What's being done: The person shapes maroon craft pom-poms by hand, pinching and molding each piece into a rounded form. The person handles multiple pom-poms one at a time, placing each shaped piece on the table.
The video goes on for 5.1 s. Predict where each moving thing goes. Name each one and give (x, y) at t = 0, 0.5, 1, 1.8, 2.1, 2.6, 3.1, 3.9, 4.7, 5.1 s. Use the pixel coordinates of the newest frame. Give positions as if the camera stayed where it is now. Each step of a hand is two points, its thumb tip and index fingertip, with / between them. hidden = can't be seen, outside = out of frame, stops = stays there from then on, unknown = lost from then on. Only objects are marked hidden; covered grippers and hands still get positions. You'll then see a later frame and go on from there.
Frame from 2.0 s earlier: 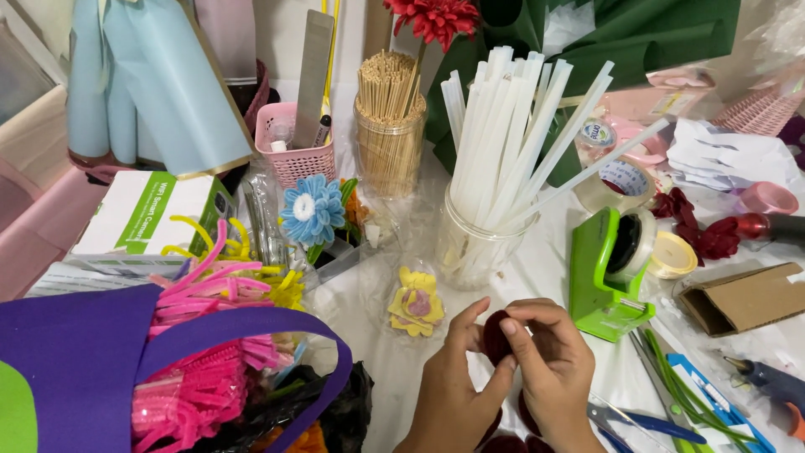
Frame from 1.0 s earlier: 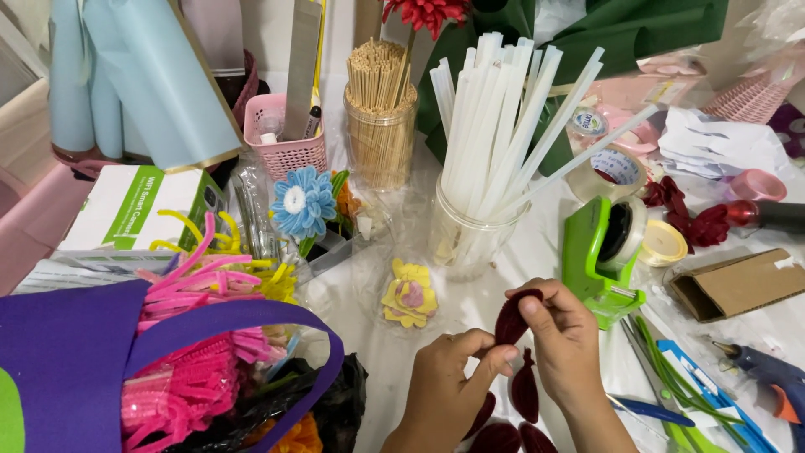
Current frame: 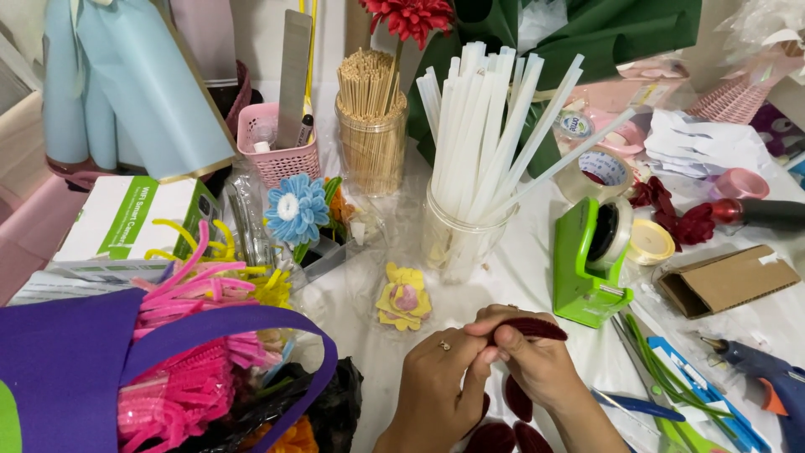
maroon chenille petal: (531, 330) (505, 318) (505, 327) (483, 340) (486, 349) (498, 312) (509, 320) (515, 308) (510, 314) (474, 314)
left hand: (488, 349)/(488, 352) (485, 348)/(472, 369) (499, 363)/(474, 386) (469, 328)/(472, 310) (470, 328)/(473, 329) (502, 350)/(499, 356) (494, 352)/(493, 375) (481, 341)/(489, 364) (480, 342)/(477, 365) (434, 317)/(456, 346)
right hand: (500, 330)/(469, 332) (513, 314)/(496, 289) (518, 302)/(500, 297) (487, 318)/(487, 310) (483, 324)/(484, 319) (517, 297)/(519, 292) (522, 288)/(501, 294) (485, 330)/(488, 359) (535, 300)/(514, 286) (501, 309)/(493, 299)

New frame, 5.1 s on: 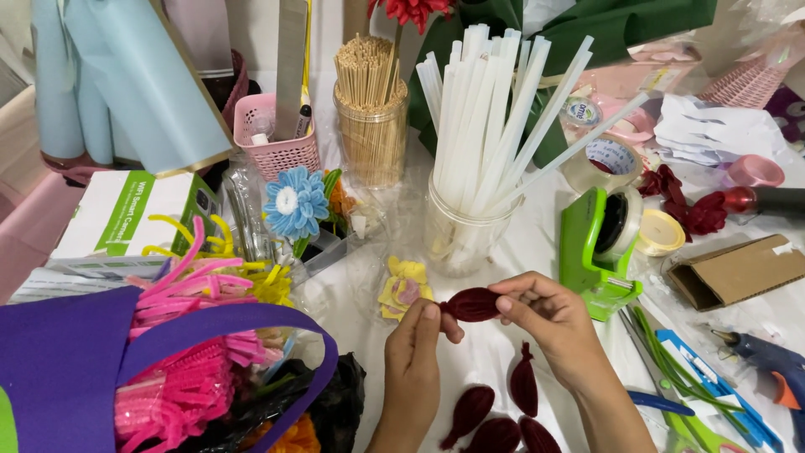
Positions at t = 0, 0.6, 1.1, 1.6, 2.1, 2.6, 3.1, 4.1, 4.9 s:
maroon chenille petal: (473, 305) (487, 298) (454, 306) (471, 310) (500, 291) (533, 318) (532, 326) (527, 318) (512, 326)
left hand: (432, 308)/(455, 337) (449, 312)/(448, 320) (439, 307)/(460, 285) (452, 307)/(464, 286) (479, 323)/(474, 336) (485, 342)/(489, 353) (477, 337)/(482, 357) (479, 345)/(474, 361) (485, 353)/(480, 364)
right hand: (501, 300)/(493, 289) (513, 294)/(510, 274) (473, 321)/(483, 332) (490, 316)/(506, 331) (515, 289)/(513, 286) (500, 324)/(501, 352) (492, 322)/(510, 365) (503, 308)/(509, 354) (528, 302)/(506, 338)

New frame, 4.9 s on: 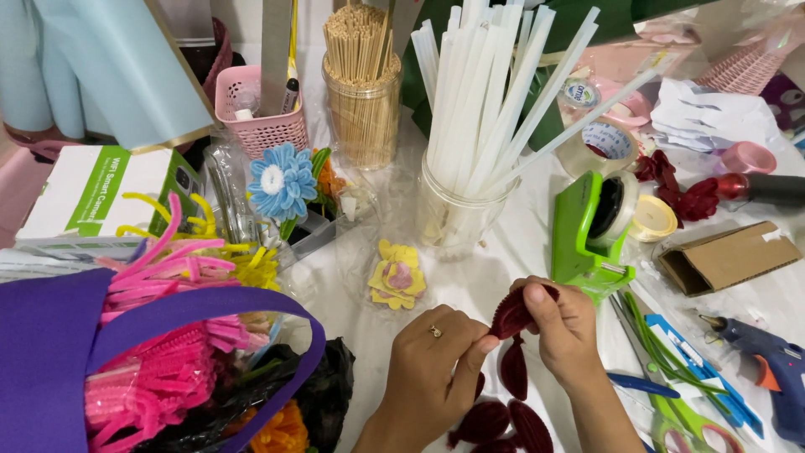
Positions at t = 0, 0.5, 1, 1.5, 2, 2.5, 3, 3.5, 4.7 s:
maroon chenille petal: (514, 311) (512, 307) (523, 306) (496, 278) (503, 282) (517, 300) (512, 298) (474, 266) (423, 256)
maroon chenille petal: (513, 369) (513, 369) (513, 369) (513, 369) (513, 369) (513, 369) (513, 369) (513, 369) (493, 258)
left hand: (489, 338)/(482, 349) (493, 338)/(484, 350) (491, 336)/(481, 351) (469, 312)/(471, 328) (488, 321)/(489, 327) (479, 317)/(477, 319) (480, 318)/(481, 303) (443, 293)/(443, 283) (426, 284)/(430, 293)
right hand: (530, 286)/(505, 323) (536, 279)/(542, 319) (588, 292)/(550, 312) (555, 282)/(519, 283) (527, 276)/(527, 266) (571, 267)/(529, 279) (539, 277)/(536, 295) (528, 319)/(508, 320) (497, 288)/(506, 291)

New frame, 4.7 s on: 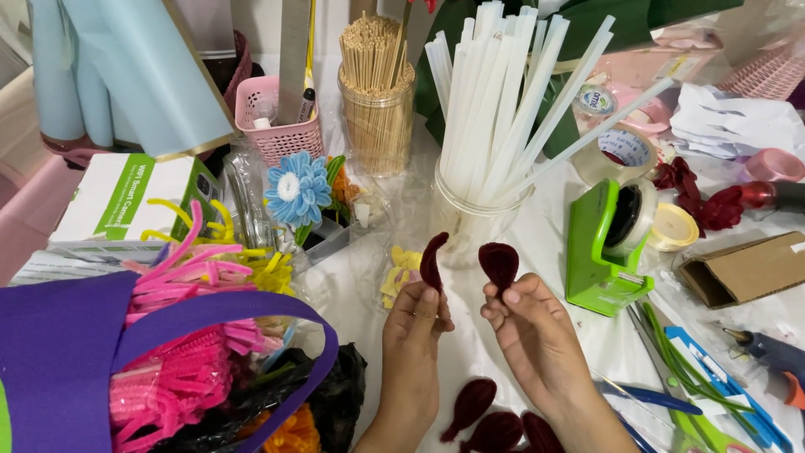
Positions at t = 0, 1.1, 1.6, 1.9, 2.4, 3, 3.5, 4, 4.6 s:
maroon chenille petal: (431, 262) (446, 270) (458, 268) (457, 274) (452, 270) (462, 274) (440, 265) (519, 300) (534, 308)
maroon chenille petal: (498, 264) (497, 273) (475, 276) (469, 270) (477, 261) (485, 267) (491, 269) (492, 278) (492, 278)
left hand: (433, 290)/(438, 298) (450, 298)/(459, 307) (453, 297)/(462, 304) (450, 299)/(459, 304) (454, 296)/(463, 309) (462, 298)/(472, 309) (451, 297)/(458, 306) (498, 325)/(512, 344) (491, 331)/(489, 346)
right hand: (504, 295)/(514, 298) (477, 305)/(483, 299) (475, 308)/(473, 301) (481, 303)/(476, 306) (482, 304)/(484, 299) (485, 312)/(493, 310) (522, 286)/(520, 282) (529, 287)/(515, 273) (491, 315)/(530, 334)

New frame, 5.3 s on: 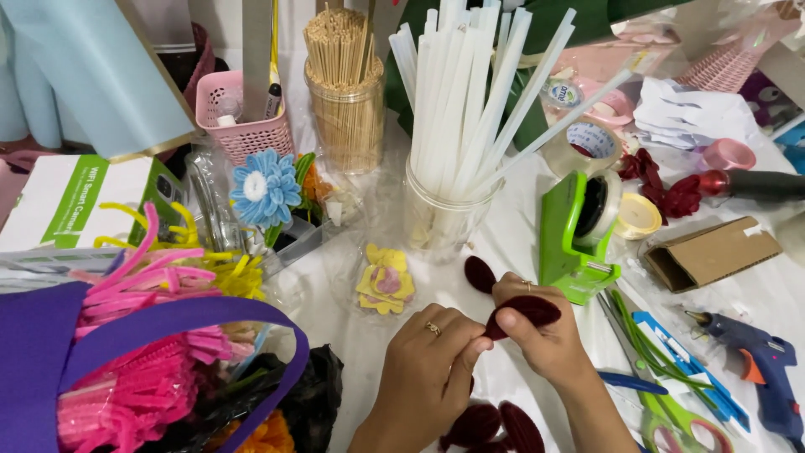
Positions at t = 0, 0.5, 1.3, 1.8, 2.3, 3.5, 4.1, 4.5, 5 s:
maroon chenille petal: (526, 312) (532, 311) (500, 307) (505, 306) (487, 291) (411, 312) (411, 297) (435, 339) (457, 350)
maroon chenille petal: (479, 274) (479, 274) (479, 274) (479, 274) (479, 274) (479, 274) (470, 277) (465, 262) (506, 255)
left hand: (481, 337)/(480, 349) (485, 342)/(487, 352) (482, 336)/(478, 347) (481, 334)/(477, 345) (482, 326)/(457, 283) (375, 284)/(388, 274) (416, 304)/(399, 286) (419, 297)/(421, 286) (428, 360)/(444, 349)
right hand: (503, 313)/(514, 332) (502, 309)/(515, 345) (502, 291)/(477, 279) (525, 285)/(490, 267) (498, 280)/(494, 269) (430, 311)/(432, 319) (491, 298)/(495, 299) (475, 299)/(490, 287) (511, 291)/(517, 287)

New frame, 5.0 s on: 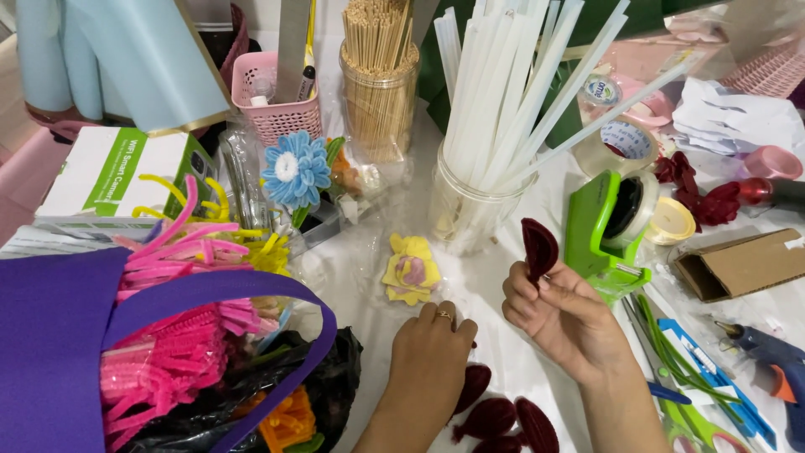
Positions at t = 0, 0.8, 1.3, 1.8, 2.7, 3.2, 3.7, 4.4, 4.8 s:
maroon chenille petal: (473, 344) (460, 288) (458, 293) (470, 291) (461, 301) (471, 293) (469, 283) (478, 285) (479, 287)
maroon chenille petal: (540, 248) (477, 292) (479, 277) (451, 270) (451, 270) (487, 267) (477, 283) (485, 281) (487, 278)
left hand: (443, 352)/(460, 342) (446, 291)/(441, 264) (442, 290)/(441, 278) (455, 296)/(468, 269) (447, 285)/(449, 249) (454, 289)/(452, 284) (447, 289)/(445, 264) (461, 290)/(468, 260) (467, 295)/(473, 254)
right hand: (536, 288)/(542, 284) (495, 304)/(498, 299) (513, 283)/(507, 281) (479, 305)/(472, 327) (487, 292)/(501, 299) (503, 291)/(512, 293) (496, 309)/(508, 300) (506, 303)/(521, 300) (507, 301)/(524, 303)

